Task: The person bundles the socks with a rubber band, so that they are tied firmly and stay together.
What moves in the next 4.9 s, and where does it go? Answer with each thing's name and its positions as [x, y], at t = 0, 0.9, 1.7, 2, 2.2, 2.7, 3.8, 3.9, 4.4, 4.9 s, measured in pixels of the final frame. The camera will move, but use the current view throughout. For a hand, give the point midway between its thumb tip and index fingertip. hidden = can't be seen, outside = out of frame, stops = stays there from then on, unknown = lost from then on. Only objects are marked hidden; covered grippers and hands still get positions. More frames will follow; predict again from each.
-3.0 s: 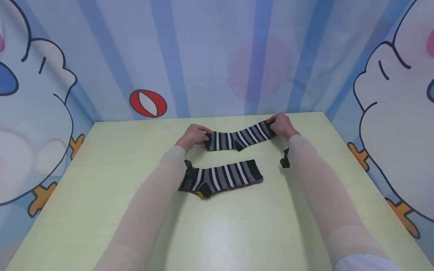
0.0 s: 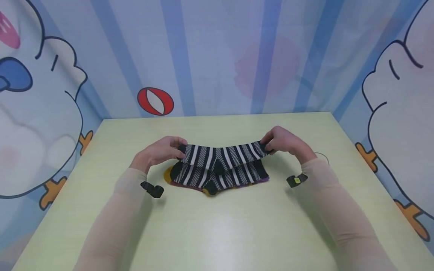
black and white striped sock: [221, 158] [214, 174] stops
left hand: [189, 149] [183, 165] stops
right hand: [260, 145] [256, 163] [258, 166] [257, 167] [257, 167] [256, 167] [256, 164] [255, 164] [252, 167] [252, 168]

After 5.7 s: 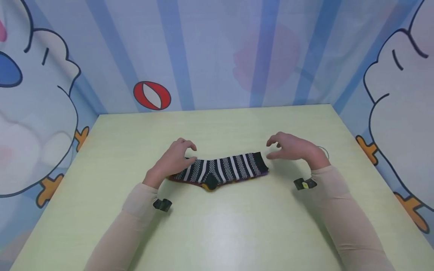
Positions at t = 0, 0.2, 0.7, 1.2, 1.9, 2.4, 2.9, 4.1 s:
left hand: [197, 153] [210, 151] [232, 157] [244, 167] [248, 172] stops
right hand: [263, 150] [273, 144] [290, 141] [298, 148] [302, 151] [307, 151] [309, 151] unknown

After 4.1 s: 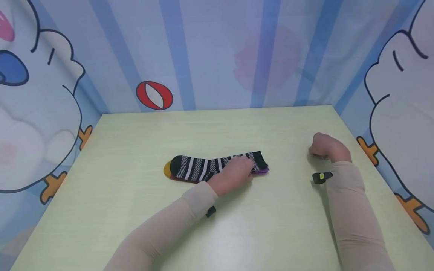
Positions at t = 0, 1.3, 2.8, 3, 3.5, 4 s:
black and white striped sock: [214, 166] [216, 160] [208, 160] stops
stack of striped and colored socks: [214, 168] [216, 162] [207, 161] stops
thin dark rubber band: hidden [305, 145] [260, 150] [256, 147] [243, 151] [242, 155]
left hand: [246, 171] [243, 165] [239, 158] stops

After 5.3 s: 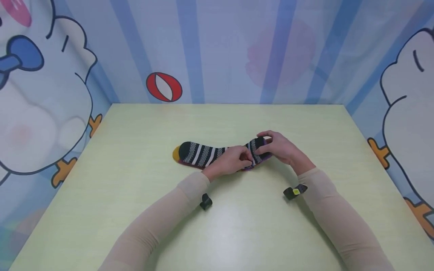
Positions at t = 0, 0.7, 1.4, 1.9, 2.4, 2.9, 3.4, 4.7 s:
left hand: [249, 159] [247, 148] [250, 154] [247, 153] [247, 154] [248, 153] [247, 154] [246, 147]

